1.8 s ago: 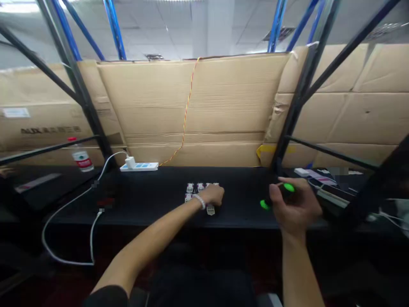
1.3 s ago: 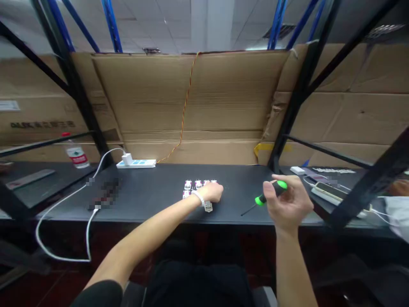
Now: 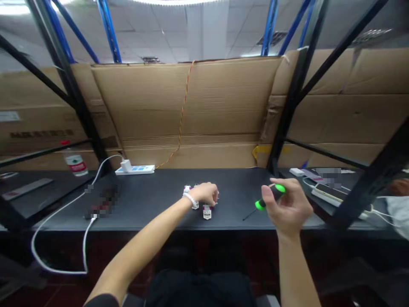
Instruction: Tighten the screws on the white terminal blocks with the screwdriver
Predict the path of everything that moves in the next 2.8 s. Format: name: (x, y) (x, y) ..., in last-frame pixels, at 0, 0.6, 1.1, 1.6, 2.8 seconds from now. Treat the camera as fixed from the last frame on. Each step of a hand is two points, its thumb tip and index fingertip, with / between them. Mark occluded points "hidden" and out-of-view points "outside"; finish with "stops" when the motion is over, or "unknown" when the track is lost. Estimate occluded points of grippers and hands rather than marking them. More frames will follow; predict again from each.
left hand: (211, 205)/(215, 204) (211, 206)/(215, 205) (210, 203)/(215, 204) (210, 205)/(215, 204) (243, 302)/outside

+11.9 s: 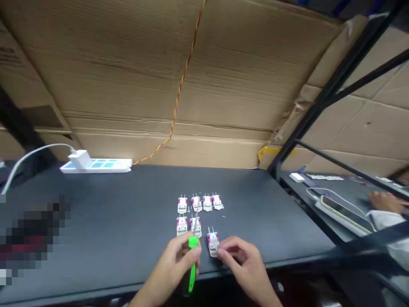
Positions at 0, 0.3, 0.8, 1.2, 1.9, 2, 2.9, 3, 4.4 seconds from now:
green and black screwdriver: (194, 244) (193, 239) (203, 242) (203, 250) (203, 256) (202, 256) (205, 258) (205, 256) (206, 260)
small metal screw: hidden (223, 247) (224, 249) (219, 254) (217, 254) (218, 255) (217, 253) (218, 253) hidden
left hand: (202, 246)/(199, 255) (201, 241)/(198, 255) (213, 242)/(205, 257) (215, 254)/(213, 261) (215, 255)/(214, 265) (216, 255)/(216, 265) (212, 254)/(213, 267) (211, 253)/(213, 264) (214, 256)/(217, 261)
right hand: (219, 248)/(219, 257) (227, 245)/(226, 255) (230, 249)/(230, 260) (224, 257)/(222, 263) (222, 257)/(219, 260) (222, 258)/(219, 260) (226, 255)/(221, 258) stops

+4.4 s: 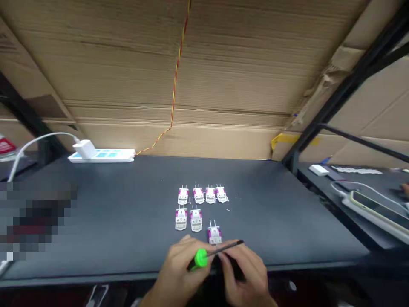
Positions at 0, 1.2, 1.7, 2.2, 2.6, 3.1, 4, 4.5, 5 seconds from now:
green and black screwdriver: (203, 257) (203, 258) (204, 265) (203, 267) (205, 269) (204, 260) (195, 239) (202, 240) (213, 256)
left hand: (212, 253)/(216, 258) (212, 253)/(215, 254) (213, 258)/(219, 255) (210, 256)/(214, 264) (207, 258)/(215, 263) (211, 257)/(218, 260) (207, 241)/(207, 249) (221, 251)/(220, 252) (207, 257)/(215, 272)
right hand: (227, 253)/(217, 255) (227, 252)/(217, 255) (225, 256)/(216, 258) (224, 258)/(214, 260) (225, 260)/(219, 266) (226, 258)/(218, 260) (227, 249)/(217, 248) (230, 257)/(223, 263) (229, 270)/(200, 264)

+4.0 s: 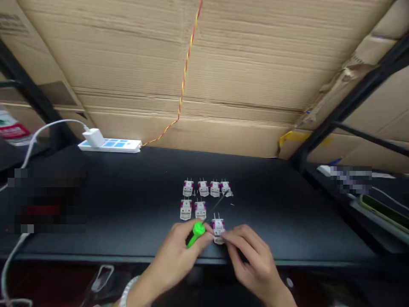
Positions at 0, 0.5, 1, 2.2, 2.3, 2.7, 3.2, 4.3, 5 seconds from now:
green and black screwdriver: (199, 229) (207, 231) (218, 245) (298, 227) (298, 229) (292, 226) (292, 225) (281, 231) (266, 247)
left hand: (212, 232)/(210, 240) (225, 242)/(224, 242) (211, 246)/(218, 261) (213, 233)/(217, 242) (212, 233)/(217, 241) (212, 231)/(216, 240) (210, 231)/(214, 238) (216, 240)/(222, 243) (217, 246)/(224, 247)
right hand: (231, 241)/(221, 239) (234, 248)/(227, 253) (233, 260)/(206, 251) (285, 223)/(279, 217) (286, 224)/(281, 219) (279, 221)/(292, 207) (278, 222)/(289, 209) (280, 227)/(310, 203) (259, 249)/(303, 235)

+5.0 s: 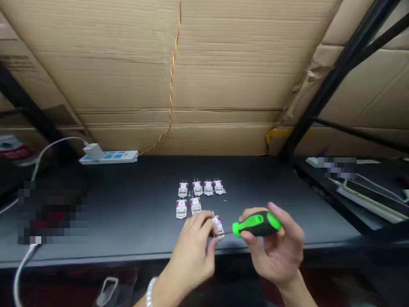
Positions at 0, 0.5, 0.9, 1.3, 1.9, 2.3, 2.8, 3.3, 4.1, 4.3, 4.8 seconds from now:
green and black screwdriver: (244, 227) (242, 217) (271, 212) (269, 206) (265, 209) stops
white and purple terminal block: (217, 227) (222, 225) (221, 223) (223, 223) (214, 218) stops
left hand: (211, 238)/(218, 238) (211, 235)/(219, 236) (208, 236)/(217, 233) (207, 237)/(228, 219) (201, 220)/(220, 219) (215, 234)/(223, 237) (209, 245)/(224, 237) (214, 251)/(223, 247) (210, 231)/(214, 236) (209, 220)/(213, 227) (207, 216)/(213, 221)
right hand: (242, 231)/(268, 210) (242, 218)/(260, 194) (278, 203)/(299, 184) (282, 194)/(288, 181) (279, 197)/(283, 182) stops

